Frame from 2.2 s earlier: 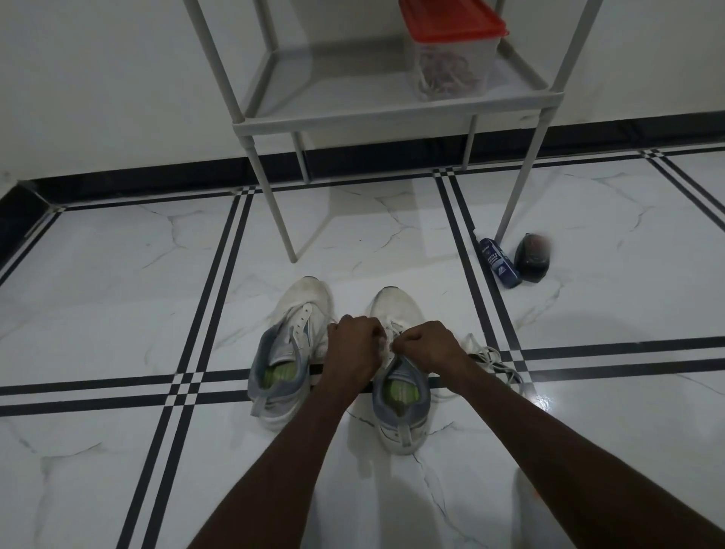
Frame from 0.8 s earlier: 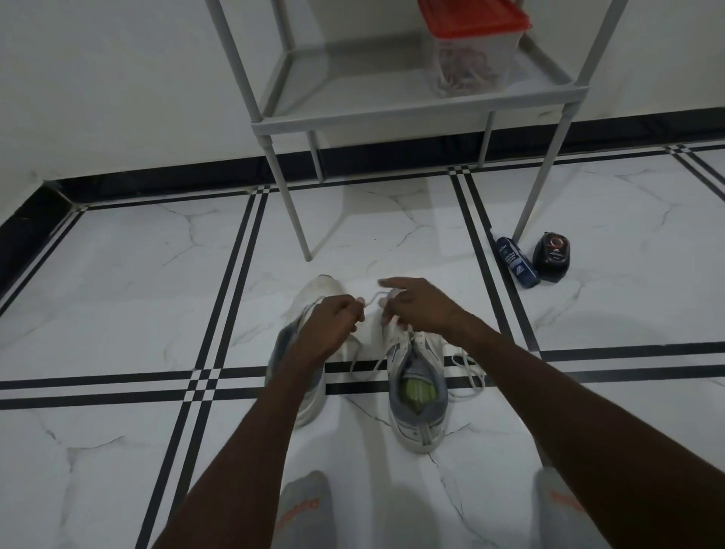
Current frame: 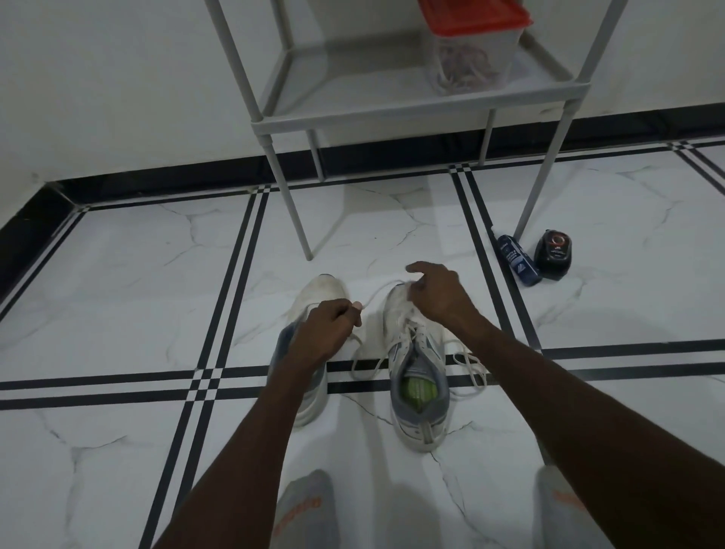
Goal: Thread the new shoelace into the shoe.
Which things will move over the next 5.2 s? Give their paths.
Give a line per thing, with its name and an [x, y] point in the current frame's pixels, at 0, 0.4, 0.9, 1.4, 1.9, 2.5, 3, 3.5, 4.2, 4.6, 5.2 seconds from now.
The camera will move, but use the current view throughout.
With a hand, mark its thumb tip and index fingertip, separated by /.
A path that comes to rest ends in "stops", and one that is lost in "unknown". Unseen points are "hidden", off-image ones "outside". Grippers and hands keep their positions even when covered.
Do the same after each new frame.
white shoelace: [383, 321] [382, 320] [389, 322] [411, 323] [416, 324] [418, 325] [418, 322] [439, 328] [445, 335] [443, 334] [443, 345]
left hand: [357, 302]/[359, 327] [354, 293]/[357, 315] [371, 282]/[370, 291] [407, 328]/[407, 332] [417, 339]/[415, 340] [418, 345]/[418, 345] [416, 333]/[412, 334] [426, 344]/[422, 364] [421, 343]/[419, 356] [417, 345]/[415, 362] [417, 347]/[413, 366]
right hand: [412, 284]/[406, 271] [393, 296]/[383, 301] [410, 324]/[409, 295] [417, 346]/[430, 355] [437, 350]/[431, 350] [437, 347]/[432, 347] [424, 342]/[422, 349] [498, 301]/[497, 296] [497, 306]/[506, 296] [496, 322]/[501, 323] [484, 343]/[487, 342]

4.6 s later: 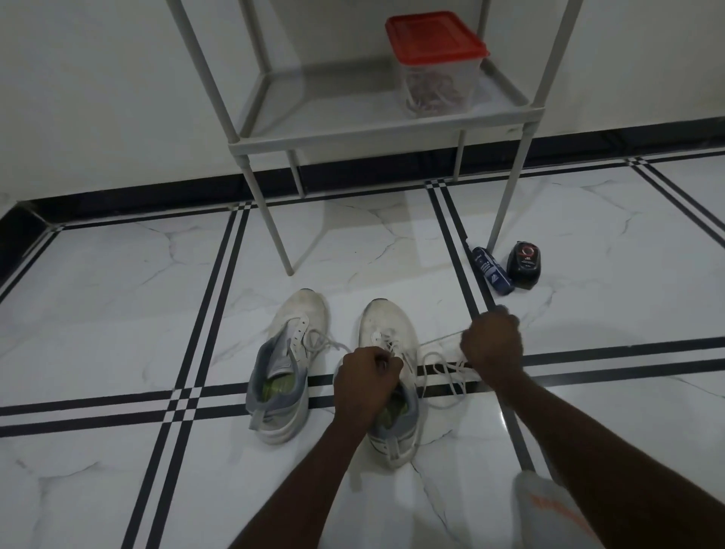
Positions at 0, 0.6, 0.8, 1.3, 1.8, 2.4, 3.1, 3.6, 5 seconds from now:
white shoelace: [421, 344] [423, 355] [400, 349] [391, 347] [390, 348] [387, 350] [382, 317] [383, 332] [378, 332]
left hand: [395, 356]/[394, 373] [395, 358]/[392, 377] [394, 359]/[392, 370] [382, 364]/[370, 350] [393, 358]/[377, 362] [368, 352]/[366, 361] [365, 306]/[366, 301] [377, 334]/[356, 311] [347, 315]/[354, 318]
right hand: [472, 331]/[476, 332] [461, 352]/[465, 351] [414, 350]/[415, 338] [412, 362]/[428, 366] [415, 364]/[425, 365] [407, 369]/[426, 370] [409, 292]/[416, 301] [407, 307]/[415, 313] [387, 311]/[394, 318]

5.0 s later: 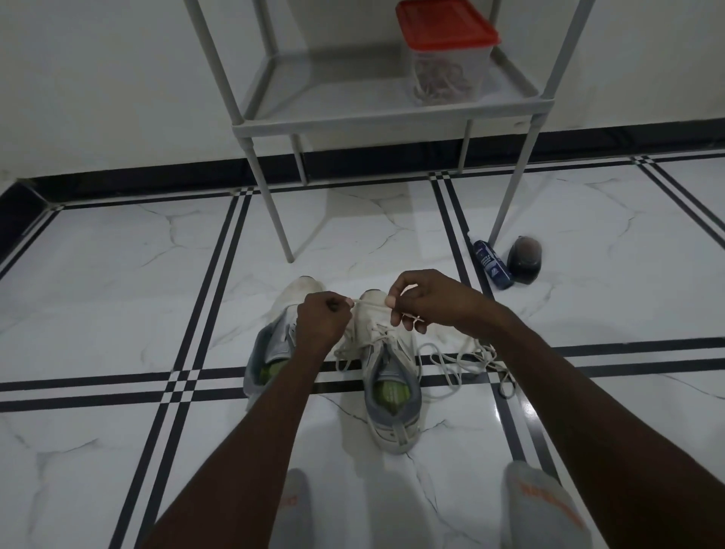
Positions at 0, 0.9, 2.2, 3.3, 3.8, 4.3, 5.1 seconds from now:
white shoelace: [377, 320] [384, 337] [384, 329] [376, 332] [380, 332] [367, 331] [384, 331]
left hand: [347, 304]/[353, 306] [387, 364]/[374, 354] [378, 334]/[376, 340] [349, 327]/[351, 321] [381, 339]/[376, 341] [326, 319]/[325, 322] [376, 338]/[372, 344]
right hand: [387, 300]/[394, 307] [399, 346]/[401, 346] [383, 341]/[398, 339] [388, 342]/[391, 350] [387, 343]/[391, 350] [390, 345]/[392, 351] [393, 349]/[412, 355]

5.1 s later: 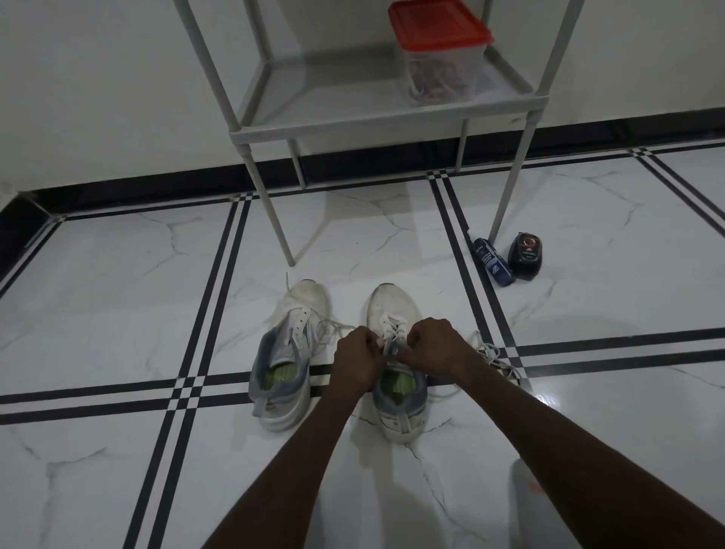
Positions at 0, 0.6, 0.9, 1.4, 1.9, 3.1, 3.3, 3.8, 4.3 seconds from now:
white shoelace: [386, 332] [386, 333] [372, 332] [354, 315] [358, 319] [376, 323] [385, 324] [396, 325] [398, 321]
left hand: [379, 340]/[375, 346] [374, 344]/[372, 354] [356, 311]/[358, 333] [321, 292]/[318, 313] [331, 306]/[333, 328] [362, 301]/[365, 304] [375, 315]/[377, 318] [400, 343]/[398, 342] [408, 343]/[400, 344]
right hand: [396, 350]/[416, 355] [399, 354]/[414, 356] [379, 322]/[381, 311] [390, 292]/[389, 281] [371, 303]/[364, 282] [392, 336]/[395, 327] [395, 354]/[404, 343] [418, 350]/[415, 352] [411, 344]/[411, 351]

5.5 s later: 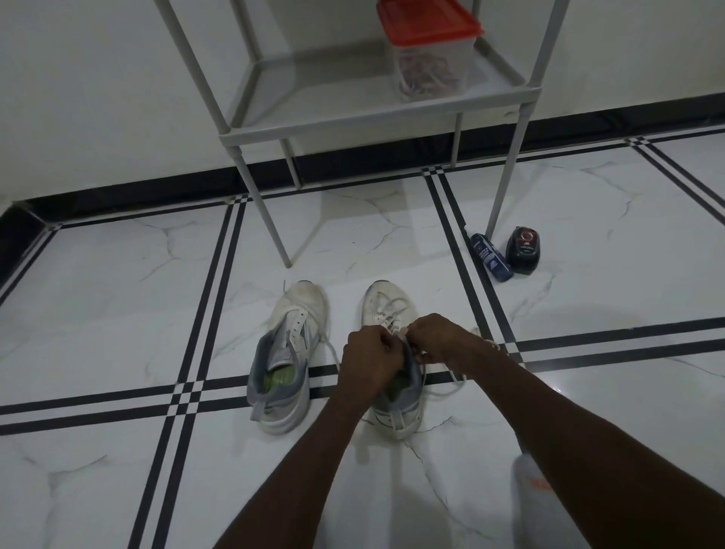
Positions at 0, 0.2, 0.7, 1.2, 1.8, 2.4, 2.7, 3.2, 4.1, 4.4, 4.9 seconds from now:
left hand: [395, 334]/[391, 348] [402, 341]/[400, 358] [401, 339]/[397, 354] [399, 341]/[398, 354] [399, 342]/[395, 357] [393, 355]/[377, 341] [382, 341]/[369, 332] [404, 333]/[395, 309] [404, 312]/[399, 301] [368, 296]/[359, 289] [364, 302]/[363, 309]
right hand: [407, 339]/[405, 345] [405, 329]/[406, 341] [404, 337]/[406, 342] [410, 335]/[407, 325] [410, 336]/[411, 340] [406, 334]/[404, 341] [403, 334]/[407, 339] [406, 310]/[411, 316] [400, 295]/[407, 301] [405, 298]/[412, 304] [398, 306]/[402, 306]

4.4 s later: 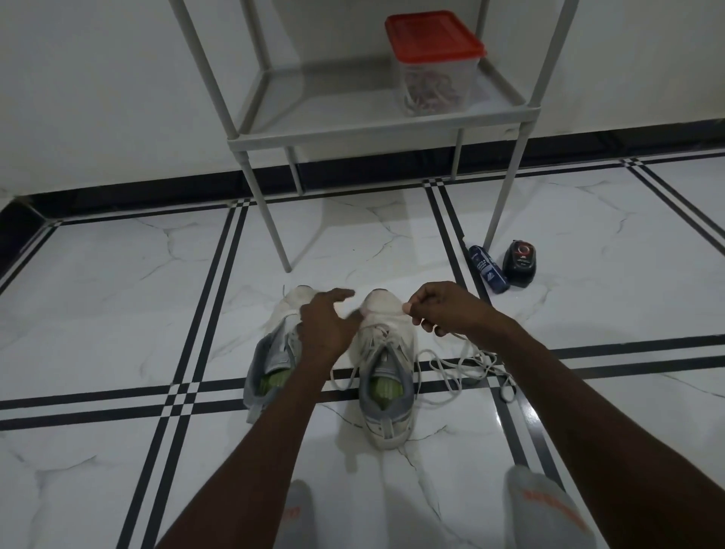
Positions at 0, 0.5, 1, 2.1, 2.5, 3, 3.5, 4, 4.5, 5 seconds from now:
white shoelace: [382, 326] [380, 323] [373, 332] [365, 334] [367, 335] [366, 338] [358, 342] [345, 342] [360, 344] [374, 336]
left hand: [368, 303]/[358, 295] [363, 308]/[362, 315] [369, 333]/[360, 335] [370, 348]/[370, 348] [362, 351]/[363, 355] [352, 351]/[357, 352] [328, 327]/[329, 312] [275, 313]/[270, 302] [307, 329]/[312, 328] [356, 351]/[357, 351]
right hand: [404, 306]/[411, 312] [397, 313]/[401, 314] [388, 319]/[386, 322] [377, 351]/[380, 355] [375, 351]/[381, 346] [364, 353]/[373, 367] [374, 360]/[375, 365] stops

